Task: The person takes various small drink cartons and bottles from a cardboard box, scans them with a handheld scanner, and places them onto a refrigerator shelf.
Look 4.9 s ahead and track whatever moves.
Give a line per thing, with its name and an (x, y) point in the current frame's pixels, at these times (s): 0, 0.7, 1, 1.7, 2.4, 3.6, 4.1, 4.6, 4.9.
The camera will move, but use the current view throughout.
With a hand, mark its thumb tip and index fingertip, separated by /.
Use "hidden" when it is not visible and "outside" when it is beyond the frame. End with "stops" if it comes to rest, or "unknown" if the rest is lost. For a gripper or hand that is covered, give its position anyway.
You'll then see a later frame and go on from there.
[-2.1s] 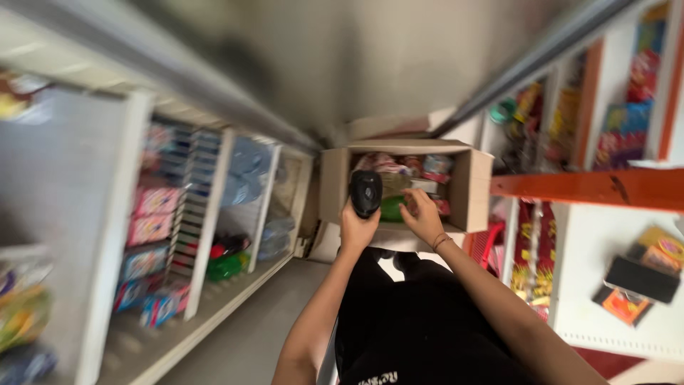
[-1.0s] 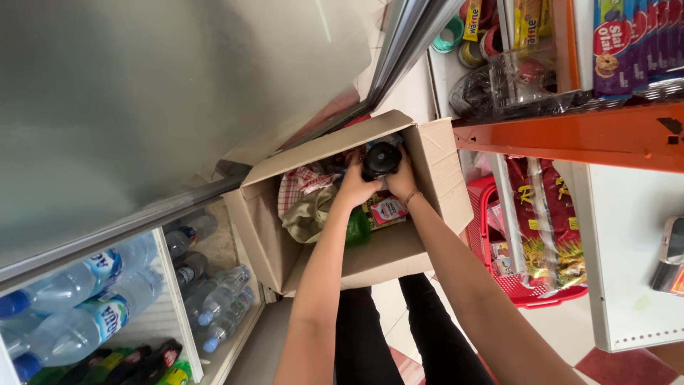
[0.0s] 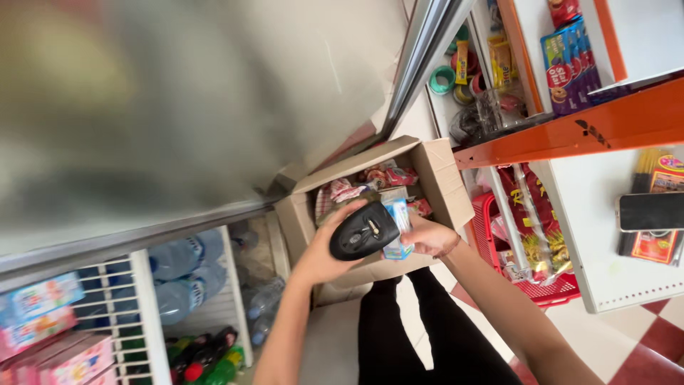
black handheld barcode scanner: (363, 231) outside outside outside outside outside outside outside outside
small light blue milk carton: (398, 225) (352, 247) (337, 265) (209, 354) outside outside outside outside outside
left hand: (366, 256)/(363, 204) outside outside outside outside outside outside outside outside
right hand: (409, 238)/(378, 222) (344, 258)/(328, 224) (324, 285)/(312, 248) outside outside outside outside outside outside

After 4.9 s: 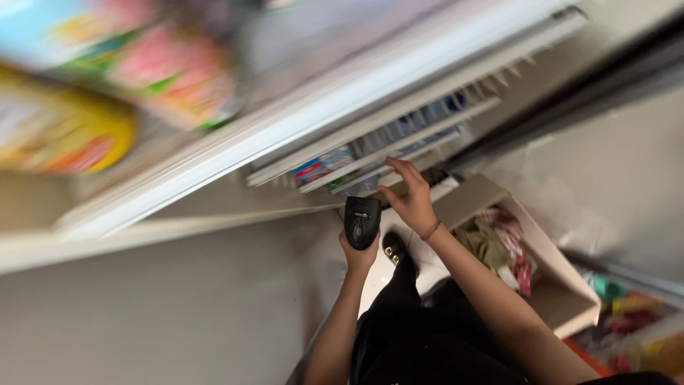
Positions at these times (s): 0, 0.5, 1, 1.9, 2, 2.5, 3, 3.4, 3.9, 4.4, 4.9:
black handheld barcode scanner: (361, 221) (462, 252) (540, 310) (523, 300) (523, 301) (526, 301) (558, 320) (586, 335) (618, 370) outside outside
small pink milk carton: hidden (503, 302) (503, 302) (508, 312) (506, 313) (509, 313) (568, 355) (602, 383) (601, 371) outside (643, 373)
left hand: (379, 223)/(372, 218) (466, 266)/(464, 256) (533, 321)/(538, 311) (520, 310)/(513, 301) (521, 311)/(513, 301) (522, 313)/(520, 309) (554, 345)/(561, 328) (576, 367)/(589, 341) outside outside outside
right hand: (378, 189)/(388, 161) (493, 284)/(513, 271) (534, 347)/(551, 341) (508, 314)/(513, 312) (507, 313)/(510, 313) (523, 325)/(521, 318) (589, 378)/(584, 366) outside/(618, 366) outside/(619, 360) outside outside/(655, 364)

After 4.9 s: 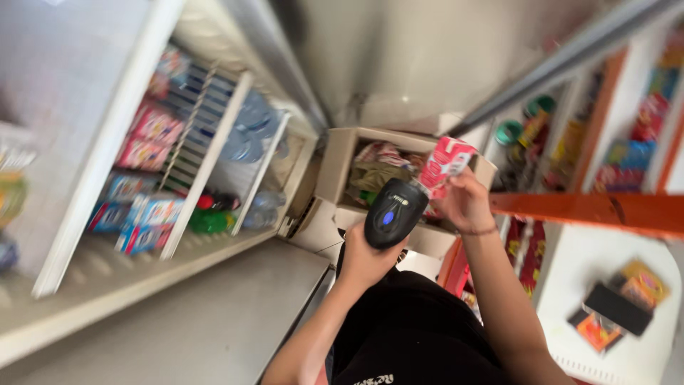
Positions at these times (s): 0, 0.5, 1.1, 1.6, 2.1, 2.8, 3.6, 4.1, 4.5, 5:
black handheld barcode scanner: (394, 213) (251, 210) (160, 235) (112, 283) (109, 282) (160, 268) (353, 211) (411, 201) (413, 193) (410, 193)
small pink milk carton: (445, 166) (299, 168) (159, 189) (123, 187) (132, 188) (151, 200) stops
yellow Ultra Milk carton: (418, 203) (418, 203) (418, 203) (418, 203) (418, 203) (418, 203) (418, 203) (418, 203) (422, 211) (419, 217)
left hand: (404, 236)/(396, 224) (278, 220)/(271, 210) (177, 226)/(167, 226) (130, 259)/(74, 280) (126, 264)/(81, 273) (172, 250)/(140, 259) (354, 226)/(348, 216) (414, 214)/(407, 208) (418, 205)/(414, 205) (416, 202)/(412, 203)
right hand: (461, 178)/(439, 152) (284, 198)/(273, 168) (143, 211)/(120, 191) (98, 211)/(76, 189) (100, 211)/(85, 196) (121, 211)/(99, 183) (414, 239)/(417, 233) (427, 229)/(432, 215) (424, 208)/(428, 208) (419, 211)/(418, 214)

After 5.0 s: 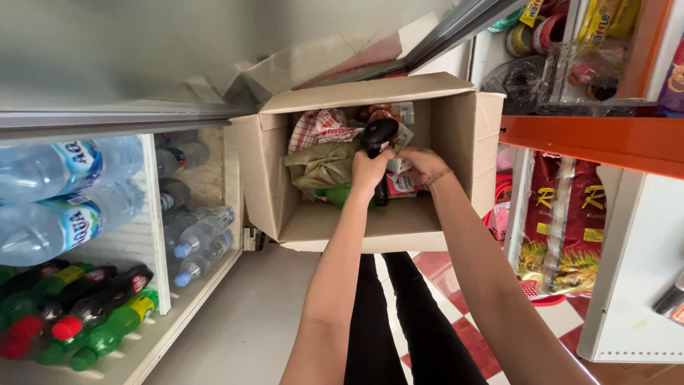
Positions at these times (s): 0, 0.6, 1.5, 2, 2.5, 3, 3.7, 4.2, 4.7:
black handheld barcode scanner: (377, 137) (381, 202) outside outside outside outside hidden hidden hidden
yellow Ultra Milk carton: (399, 165) (411, 206) (564, 239) (535, 256) (302, 310) outside hidden hidden hidden
left hand: (389, 151)/(383, 150) (398, 235)/(392, 204) outside outside outside outside unknown
right hand: (398, 153)/(397, 155) (407, 239)/(418, 195) (563, 276)/(565, 210) (588, 305)/(553, 233) outside/(268, 372) unknown

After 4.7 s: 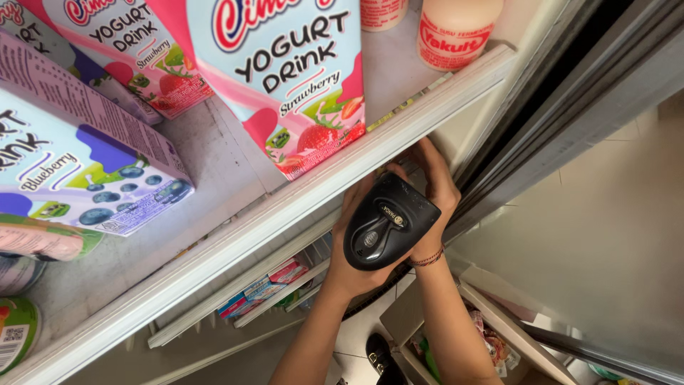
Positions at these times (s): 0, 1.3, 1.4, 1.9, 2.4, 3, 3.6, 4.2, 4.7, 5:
black handheld barcode scanner: (388, 221) (430, 374) outside (483, 384) (470, 364) (499, 367) outside outside outside outside
orange and white spouted yogurt pouch: (520, 378) (520, 378) (520, 378) (520, 378) (520, 378) (506, 379) outside outside outside outside
left hand: (414, 245)/(374, 173) outside/(439, 375) outside outside/(479, 377) (465, 377)/(462, 363) (497, 384)/(492, 366) outside outside outside outside
right hand: (396, 165)/(422, 136) (455, 379)/(462, 364) outside outside outside (502, 384)/(504, 381) outside outside outside outside

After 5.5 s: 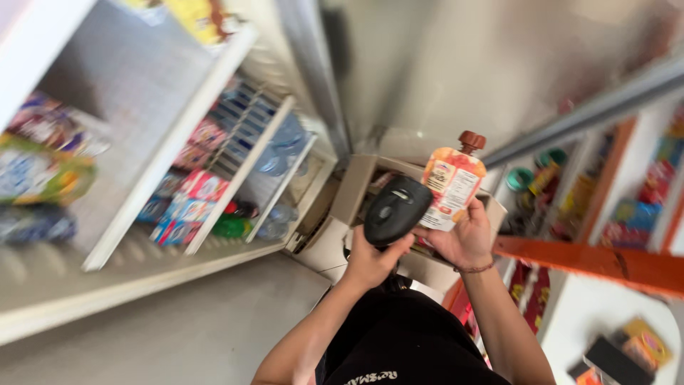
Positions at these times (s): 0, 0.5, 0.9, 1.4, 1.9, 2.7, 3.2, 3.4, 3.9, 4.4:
black handheld barcode scanner: (395, 211) (268, 233) (148, 280) (31, 261) outside outside outside (11, 230) (107, 245) (342, 209)
orange and white spouted yogurt pouch: (449, 188) (341, 180) (212, 200) (65, 169) (35, 155) (53, 160) (72, 163) (76, 172) (58, 170) (58, 170)
left hand: (410, 236)/(412, 229) (292, 254)/(284, 240) (177, 287)/(155, 276) (68, 259)/(49, 252) (23, 244)/(6, 230) (14, 229)/outside (19, 224)/outside (46, 227)/outside (141, 227)/(124, 214) (345, 221)/(341, 209)
right hand: (467, 194)/(430, 179) (323, 204)/(315, 178) (194, 252)/(155, 216) outside outside outside outside outside (91, 149)/(48, 122) (386, 252)/(386, 238)

